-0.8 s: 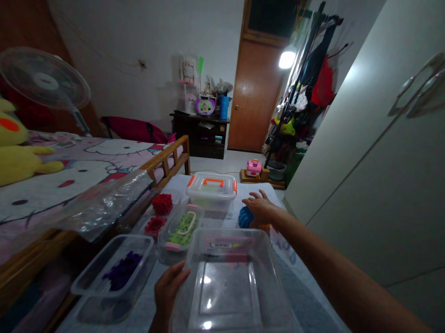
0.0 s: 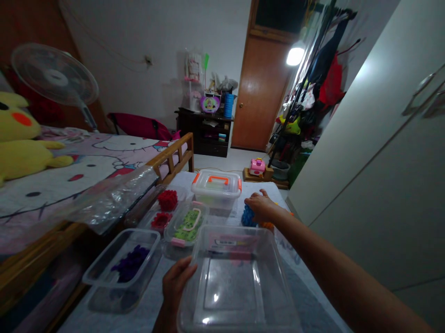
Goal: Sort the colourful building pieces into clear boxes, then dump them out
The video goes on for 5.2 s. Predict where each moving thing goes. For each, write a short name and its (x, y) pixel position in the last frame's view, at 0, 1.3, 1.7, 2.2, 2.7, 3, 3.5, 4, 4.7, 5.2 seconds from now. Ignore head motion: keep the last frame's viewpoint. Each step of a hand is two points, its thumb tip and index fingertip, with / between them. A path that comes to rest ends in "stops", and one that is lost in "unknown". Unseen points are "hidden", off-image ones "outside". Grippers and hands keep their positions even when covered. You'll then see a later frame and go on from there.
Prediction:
stack of solid blue building pieces: (248, 212) (209, 274) (213, 270) (212, 267) (211, 264) (213, 263) (212, 261) (212, 262) (209, 265) (209, 260)
stack of blue window building pieces: (248, 222) (248, 222) (248, 222) (248, 222) (248, 222) (248, 222) (243, 219) (238, 233) (224, 275) (215, 302)
left hand: (197, 287)/(192, 255) outside/(194, 269) outside/(195, 268) outside/(194, 269) outside/(194, 269) outside/(193, 268) (207, 322)/(191, 267) (206, 330)/(193, 268) (214, 325)/(196, 269) (213, 326)/(194, 269)
right hand: (255, 219)/(248, 210) (213, 285)/(207, 260) (228, 282)/(223, 277) (232, 309)/(220, 306) (234, 276)/(220, 273) (252, 209)/(246, 203) (250, 228)/(243, 214) unknown

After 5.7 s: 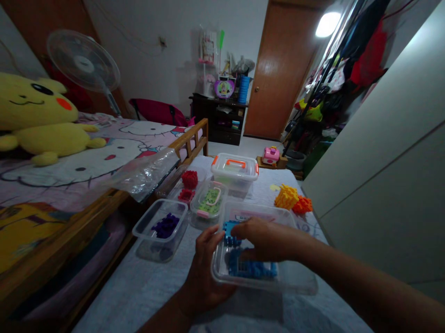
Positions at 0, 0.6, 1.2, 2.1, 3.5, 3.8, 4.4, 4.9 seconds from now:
stack of blue window building pieces: (249, 267) (249, 265) (248, 264) (240, 264) (233, 263) stops
stack of yellow building pieces: (287, 193) (287, 193) (287, 193) (287, 193) (287, 193) (283, 194) (285, 193) (274, 223)
right hand: (246, 258)/(237, 246) (266, 256)/(261, 256) (264, 255)/(258, 254) (253, 260)/(247, 260) (290, 205)/(291, 180) (288, 204)/(281, 179) (290, 201)/(282, 179) (282, 238)/(261, 205)

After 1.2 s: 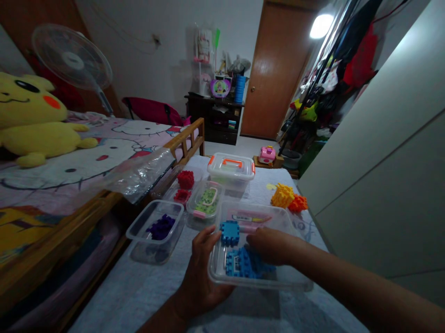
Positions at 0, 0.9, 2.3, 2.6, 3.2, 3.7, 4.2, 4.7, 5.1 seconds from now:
stack of blue window building pieces: (245, 263) (237, 264) (229, 263) stops
stack of yellow building pieces: (282, 191) (282, 191) (282, 191) (279, 193) (281, 192) (270, 221) (249, 243) (252, 239) (253, 241)
right hand: (261, 254)/(255, 253) (250, 259)/(244, 259) (286, 203)/(287, 178) (284, 202)/(277, 178) (286, 199)/(278, 178) (278, 236)/(258, 205) (251, 245)/(244, 236) (258, 252)/(246, 223) (252, 244)/(245, 232)

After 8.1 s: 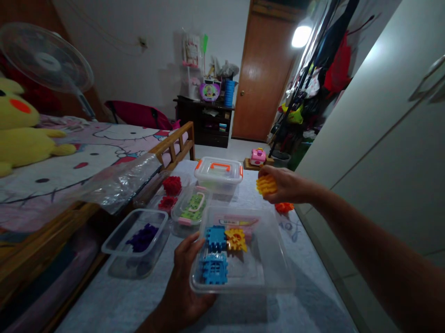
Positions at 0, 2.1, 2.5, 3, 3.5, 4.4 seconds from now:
stack of yellow window building pieces: (266, 186) (235, 270) (232, 272) (236, 276) (237, 271) (237, 271)
right hand: (266, 198)/(258, 180) (250, 265)/(239, 263) (248, 255)/(239, 258) (239, 269)/(221, 278) (280, 199)/(273, 194) (280, 213)/(276, 200)

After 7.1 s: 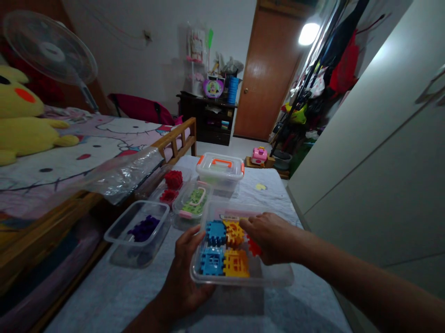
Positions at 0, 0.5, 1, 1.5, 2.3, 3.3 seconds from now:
large clear plastic box: (241, 243) (240, 243) (240, 244) (244, 243) (262, 229) (278, 205)
stack of solid blue building pieces: (216, 232) (215, 233) (215, 233) (217, 232) (234, 218) (256, 198)
stack of blue window building pieces: (212, 263) (211, 262) (211, 263) (215, 261) (232, 239) (254, 215)
stack of yellow building pieces: (234, 233) (231, 233) (233, 233) (235, 232) (249, 219) (267, 199)
stack of yellow window building pieces: (236, 264) (235, 264) (235, 264) (239, 262) (254, 244) (272, 220)
stack of orange building pieces: (254, 245) (245, 248) (251, 245) (255, 242) (270, 232) (284, 206)
left hand: (215, 277)/(203, 235) (215, 277)/(203, 235) (216, 275)/(203, 234) (220, 275)/(205, 234) (218, 268)/(216, 242) (212, 259)/(212, 239)
right hand: (260, 253)/(242, 233) (247, 251)/(239, 228) (257, 236)/(249, 235) (293, 215)/(288, 212) (293, 224)/(284, 213) (308, 214)/(302, 201)

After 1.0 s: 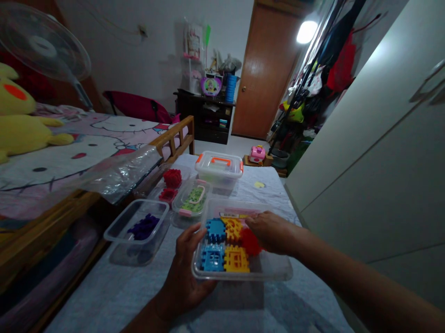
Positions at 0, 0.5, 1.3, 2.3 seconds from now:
large clear plastic box: (241, 240) (244, 240) (261, 226) (277, 202)
stack of solid blue building pieces: (216, 230) (217, 230) (233, 216) (255, 196)
stack of blue window building pieces: (212, 259) (216, 258) (232, 236) (254, 213)
stack of yellow building pieces: (233, 230) (235, 229) (249, 216) (266, 196)
stack of yellow window building pieces: (236, 260) (239, 258) (254, 240) (271, 217)
stack of orange building pieces: (250, 241) (255, 239) (269, 229) (282, 203)
left hand: (216, 272)/(204, 231) (221, 271)/(206, 232) (218, 264)/(217, 239) (212, 256)/(212, 237)
right hand: (256, 233)/(249, 232) (292, 211)/(286, 209) (292, 220)/(283, 210) (306, 211)/(300, 199)

